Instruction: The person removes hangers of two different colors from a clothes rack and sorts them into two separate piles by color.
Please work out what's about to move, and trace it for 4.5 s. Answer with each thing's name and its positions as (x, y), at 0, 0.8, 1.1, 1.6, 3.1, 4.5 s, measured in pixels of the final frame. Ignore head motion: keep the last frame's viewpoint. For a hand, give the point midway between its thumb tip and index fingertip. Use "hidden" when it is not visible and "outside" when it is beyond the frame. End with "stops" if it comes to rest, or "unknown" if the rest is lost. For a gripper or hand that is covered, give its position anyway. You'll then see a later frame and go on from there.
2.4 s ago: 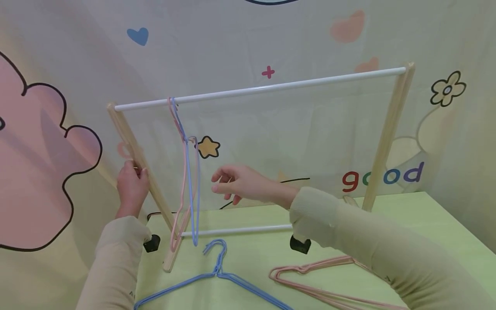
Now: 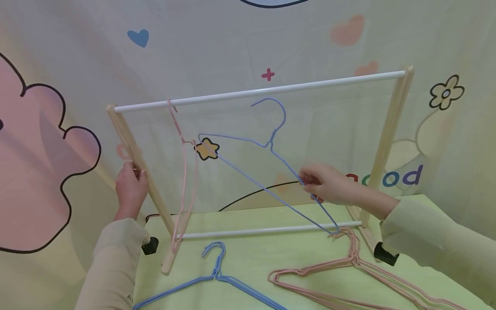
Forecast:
blue wire hanger: (269, 168) (268, 221) (255, 245) (234, 272) (215, 287) (215, 288)
right hand: (303, 186) (305, 230) (294, 249) (280, 269) (254, 282) (212, 198)

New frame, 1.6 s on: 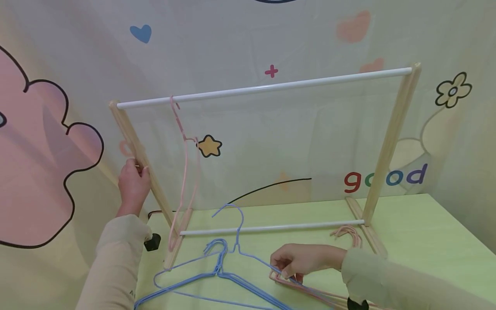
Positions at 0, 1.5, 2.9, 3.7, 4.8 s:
blue wire hanger: (236, 270) (217, 284) stops
pink wire hanger: (191, 177) (191, 177) (191, 177) (191, 176) (211, 158)
right hand: (282, 268) (255, 280) (215, 196) (186, 180) (244, 185)

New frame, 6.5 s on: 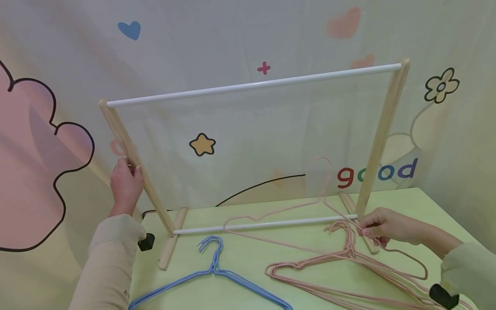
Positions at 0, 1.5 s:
pink wire hanger: (324, 222) (355, 271)
right hand: (357, 230) (389, 266)

